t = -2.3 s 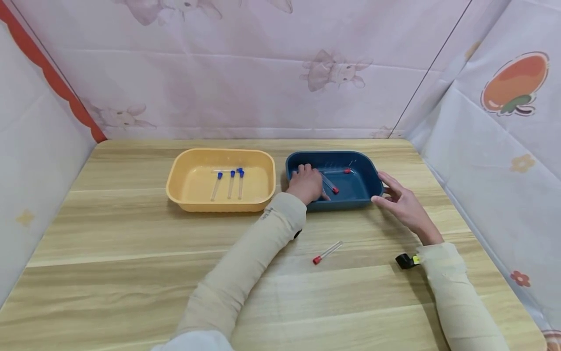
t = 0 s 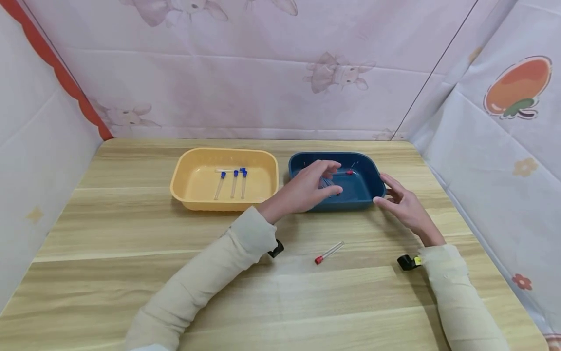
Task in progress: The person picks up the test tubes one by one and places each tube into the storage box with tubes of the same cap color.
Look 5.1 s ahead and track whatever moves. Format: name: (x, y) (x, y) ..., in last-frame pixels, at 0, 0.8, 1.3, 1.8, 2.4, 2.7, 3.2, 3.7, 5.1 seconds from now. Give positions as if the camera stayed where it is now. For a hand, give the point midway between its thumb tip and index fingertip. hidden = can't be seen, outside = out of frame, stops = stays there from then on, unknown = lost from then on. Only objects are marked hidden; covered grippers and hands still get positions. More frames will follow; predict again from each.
clear test tube with red cap: (330, 253) (330, 253) (330, 253) (330, 253) (330, 253) (331, 251) (331, 248) (325, 244) (326, 241)
left hand: (337, 178) (330, 223) (330, 237) (330, 244) (331, 247) (331, 246) (327, 247) stops

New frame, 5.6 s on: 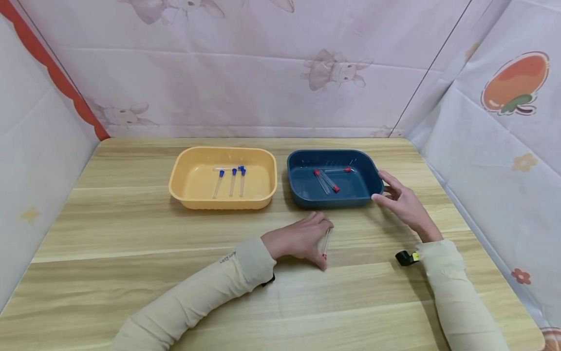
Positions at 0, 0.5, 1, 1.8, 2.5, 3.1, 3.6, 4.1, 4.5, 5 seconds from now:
clear test tube with red cap: (327, 243) (336, 240) (343, 217) (332, 171) (328, 179) stops
left hand: (326, 246) (335, 242) (344, 220) (332, 173) (323, 182) stops

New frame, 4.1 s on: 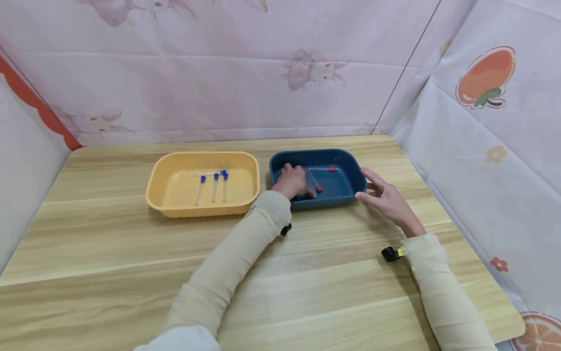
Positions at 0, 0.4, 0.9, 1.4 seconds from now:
left hand: (304, 183) (307, 183) (306, 183) (302, 170)

